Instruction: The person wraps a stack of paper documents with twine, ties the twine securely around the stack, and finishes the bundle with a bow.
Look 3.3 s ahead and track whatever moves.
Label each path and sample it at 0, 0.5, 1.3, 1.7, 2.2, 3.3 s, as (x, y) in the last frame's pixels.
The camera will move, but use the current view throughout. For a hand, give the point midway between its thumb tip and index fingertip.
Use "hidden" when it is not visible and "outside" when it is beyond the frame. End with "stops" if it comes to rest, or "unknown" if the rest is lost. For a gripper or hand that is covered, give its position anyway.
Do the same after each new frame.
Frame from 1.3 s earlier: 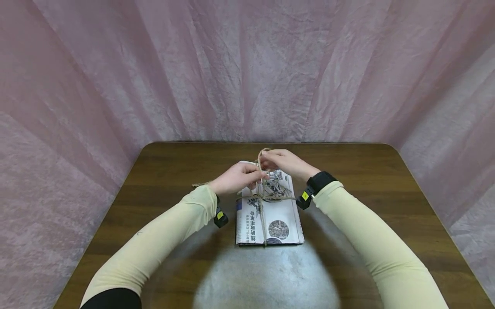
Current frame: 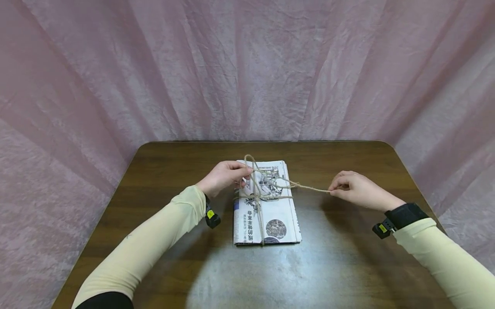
right hand: (327, 191) (321, 187) (277, 191) (270, 197) (263, 200) unknown

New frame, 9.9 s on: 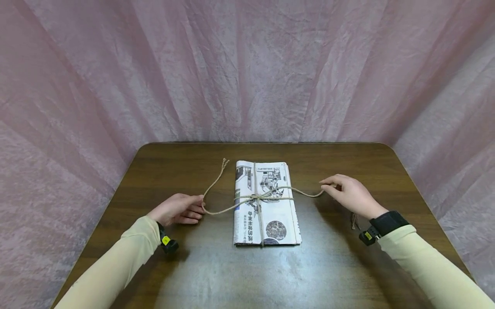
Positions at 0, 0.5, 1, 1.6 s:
left hand: (203, 201) (207, 193) (226, 165) unknown
right hand: (317, 185) (296, 185) (265, 167) unknown

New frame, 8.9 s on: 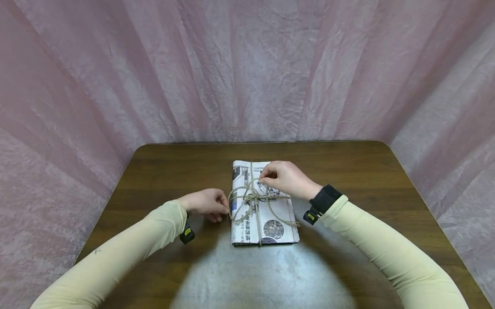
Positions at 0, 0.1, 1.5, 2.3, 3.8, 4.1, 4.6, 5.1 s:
left hand: (225, 208) (224, 205) (245, 175) (239, 178) (237, 186) (235, 188) (231, 192) (226, 202)
right hand: (258, 181) (258, 181) (244, 201) (301, 190) (294, 235) (289, 204) (275, 194) (275, 196)

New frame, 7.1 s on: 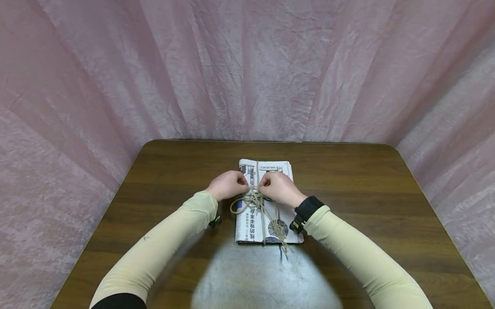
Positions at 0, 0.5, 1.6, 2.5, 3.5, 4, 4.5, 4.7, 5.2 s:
left hand: (245, 188) (245, 189) (247, 188) (245, 182) (232, 192) (227, 201) (217, 205) (214, 203) (213, 206)
right hand: (258, 188) (258, 187) (256, 186) (259, 178) (256, 176) (267, 181) (281, 186) (285, 187) (288, 185)

